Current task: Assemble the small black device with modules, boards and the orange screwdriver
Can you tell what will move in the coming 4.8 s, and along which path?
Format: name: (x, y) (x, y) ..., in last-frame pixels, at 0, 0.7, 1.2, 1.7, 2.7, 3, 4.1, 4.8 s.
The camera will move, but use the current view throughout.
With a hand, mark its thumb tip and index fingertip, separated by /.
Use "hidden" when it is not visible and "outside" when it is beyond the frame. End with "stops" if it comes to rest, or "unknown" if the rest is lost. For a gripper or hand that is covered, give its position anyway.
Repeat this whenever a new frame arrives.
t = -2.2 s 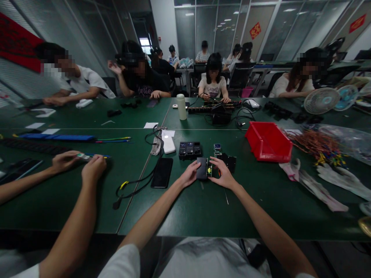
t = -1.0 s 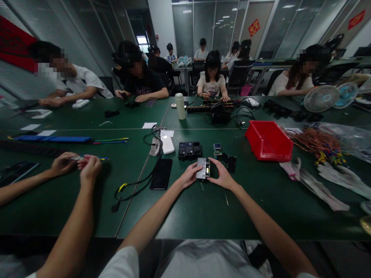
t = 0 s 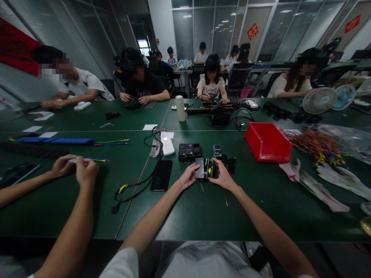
left hand: (200, 166)/(203, 163) (202, 166)/(203, 163) (203, 167)/(204, 162) (203, 169)/(205, 164) (204, 170)/(205, 164) (204, 171)/(205, 164) (204, 168)/(206, 163) (210, 178)/(207, 162)

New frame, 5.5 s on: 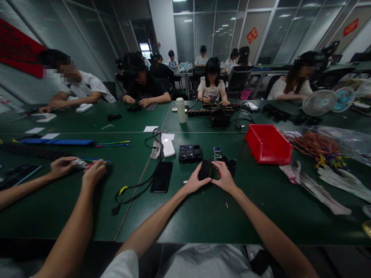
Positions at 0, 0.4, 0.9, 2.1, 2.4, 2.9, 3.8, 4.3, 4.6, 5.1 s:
left hand: (210, 179)/(204, 161) (210, 179)/(206, 162) (209, 178)/(203, 161) (208, 176)/(203, 160) (205, 171)/(202, 160) (205, 172)/(202, 159) (205, 172)/(204, 164) (207, 174)/(204, 163) stops
right hand: (211, 179)/(212, 162) (211, 178)/(213, 162) (210, 178)/(212, 162) (210, 179)/(213, 162) (211, 179)/(213, 162) (212, 178)/(214, 162) (214, 172)/(211, 165) (211, 173)/(211, 163) stops

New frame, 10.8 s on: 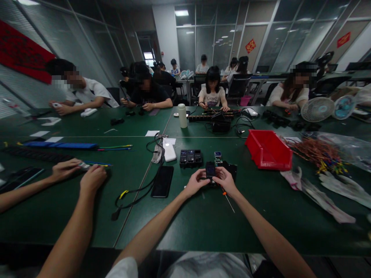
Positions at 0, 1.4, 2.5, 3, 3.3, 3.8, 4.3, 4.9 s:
left hand: (210, 181)/(209, 171) (203, 174)/(204, 167) (206, 177)/(206, 168) stops

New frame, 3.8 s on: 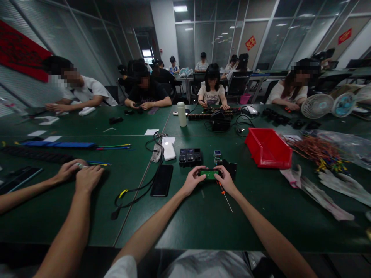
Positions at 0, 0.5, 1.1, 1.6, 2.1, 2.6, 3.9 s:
orange-handled screwdriver: (223, 192) (223, 192) (223, 192) (222, 192) (215, 192) stops

